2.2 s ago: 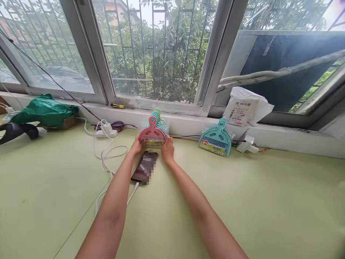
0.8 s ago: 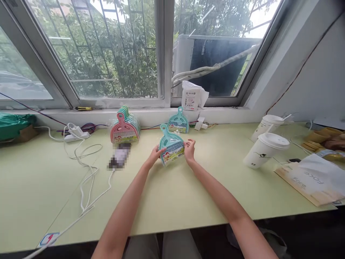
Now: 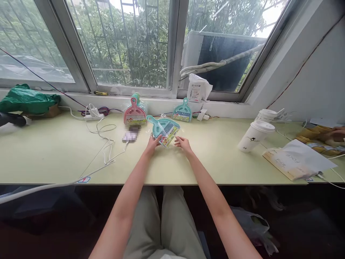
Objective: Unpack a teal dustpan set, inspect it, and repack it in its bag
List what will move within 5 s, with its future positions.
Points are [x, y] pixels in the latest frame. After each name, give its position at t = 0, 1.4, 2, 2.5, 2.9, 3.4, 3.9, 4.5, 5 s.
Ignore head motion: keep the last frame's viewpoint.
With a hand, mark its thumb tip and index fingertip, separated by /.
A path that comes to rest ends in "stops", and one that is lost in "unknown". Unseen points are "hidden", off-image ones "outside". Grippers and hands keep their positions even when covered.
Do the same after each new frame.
teal dustpan: [164, 130] [177, 132] [168, 134] [174, 142] [174, 142] [176, 139] [174, 135] [175, 136] [176, 142]
teal brush with blue bristles: [164, 129] [177, 131] [169, 135] [173, 143] [174, 143] [176, 139] [177, 138] [203, 142] [199, 142]
colorful label card: [170, 136] [180, 136] [189, 132] [228, 149] stops
clear plastic bag: [165, 132] [137, 132] stops
left hand: [163, 134]/[160, 131] [148, 130]/[141, 125] [161, 135]/[162, 136] [168, 136]/[170, 141] [168, 134]/[170, 139] [169, 134]/[169, 135] [171, 134]/[172, 130] [167, 133]/[167, 132] [168, 131]/[167, 134]
right hand: [176, 136]/[174, 137] [184, 135]/[187, 133] [193, 132]/[190, 133] [181, 135]/[180, 134] [180, 134]/[178, 137] [183, 134]/[181, 135] [184, 129]/[181, 132] [203, 130]/[203, 133] [193, 137]/[197, 136]

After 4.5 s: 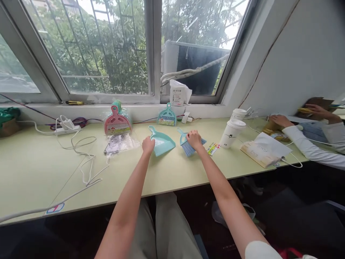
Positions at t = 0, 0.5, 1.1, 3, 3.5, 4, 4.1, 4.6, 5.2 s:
teal dustpan: [161, 143] [163, 149] [163, 150] [175, 144] [168, 142] [156, 138] [155, 137] [156, 139] [160, 137]
teal brush with blue bristles: [189, 145] [186, 146] [183, 145] [173, 144] [168, 142] [156, 138] [155, 137] [156, 139] [159, 136]
colorful label card: [213, 148] [213, 148] [213, 148] [213, 148] [213, 148] [184, 140] [176, 141] [179, 133] [163, 139]
left hand: [153, 141]/[153, 140] [154, 139]/[153, 142] [141, 136]/[144, 137] [160, 148]/[165, 148] [164, 142]/[161, 139] [152, 138]/[151, 137] [151, 138]/[150, 137] [153, 138]/[151, 138] [158, 140]/[155, 138]
right hand: [188, 134]/[188, 137] [180, 142]/[183, 140] [185, 136]/[186, 137] [170, 146]/[169, 144] [183, 133]/[181, 132] [181, 138]/[177, 135] [180, 136]/[176, 134] [178, 132]/[178, 130] [159, 142]/[160, 136]

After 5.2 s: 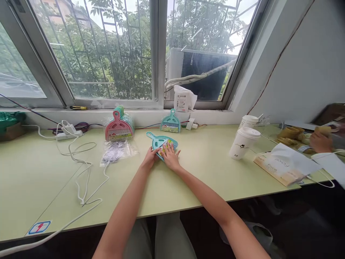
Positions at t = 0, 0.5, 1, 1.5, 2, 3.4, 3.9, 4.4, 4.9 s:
teal dustpan: [162, 145] [162, 144] [161, 143] [162, 143] [166, 142] [162, 144] [162, 140] [164, 136] [166, 135]
teal brush with blue bristles: [161, 144] [161, 143] [161, 142] [161, 143] [165, 142] [161, 143] [161, 139] [163, 135] [165, 134]
colorful label card: [166, 147] [167, 148] [166, 148] [168, 148] [171, 146] [167, 149] [165, 145] [168, 142] [171, 142]
clear plastic bag: [119, 151] [119, 151] [119, 151] [119, 151] [120, 152] [145, 133] [144, 134] [157, 130] [158, 130]
left hand: [161, 148]/[158, 146] [160, 149]/[157, 145] [161, 151]/[157, 145] [162, 152]/[158, 145] [142, 152]/[142, 148] [150, 142]/[143, 137] [148, 141]/[152, 141] [159, 144]/[162, 144] [162, 144]/[166, 142]
right hand: [161, 151]/[163, 144] [161, 151]/[164, 144] [170, 144]/[171, 142] [168, 149]/[169, 146] [171, 147]/[173, 144] [166, 148]/[169, 146] [165, 146]/[168, 143] [168, 143]/[172, 140] [171, 141]/[174, 136]

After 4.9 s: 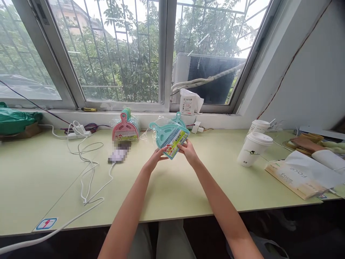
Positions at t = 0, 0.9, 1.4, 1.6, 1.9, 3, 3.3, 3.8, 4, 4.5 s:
teal dustpan: [171, 137] [176, 134] [163, 139] [166, 139] [167, 138] [165, 142] [172, 138] stops
teal brush with blue bristles: [170, 137] [175, 134] [164, 138] [167, 137] [168, 137] [165, 142] [171, 137] stops
clear plastic bag: [163, 132] [175, 133] [165, 138] [168, 138] [169, 138] [166, 143] [173, 140] [175, 140] [174, 140] [173, 143]
left hand: [167, 146]/[171, 144] [173, 146]/[173, 141] [168, 146]/[167, 140] [171, 148]/[168, 139] [171, 150]/[173, 145] [174, 150]/[174, 141] [163, 144]/[153, 138] [173, 149]/[172, 145] [173, 149]/[172, 146] [170, 148]/[169, 145]
right hand: [176, 144]/[180, 139] [181, 141]/[183, 138] [168, 148]/[171, 144] [170, 147]/[173, 143] [170, 147]/[173, 144] [169, 152]/[170, 148] [176, 145]/[178, 143] [177, 144]/[180, 142] stops

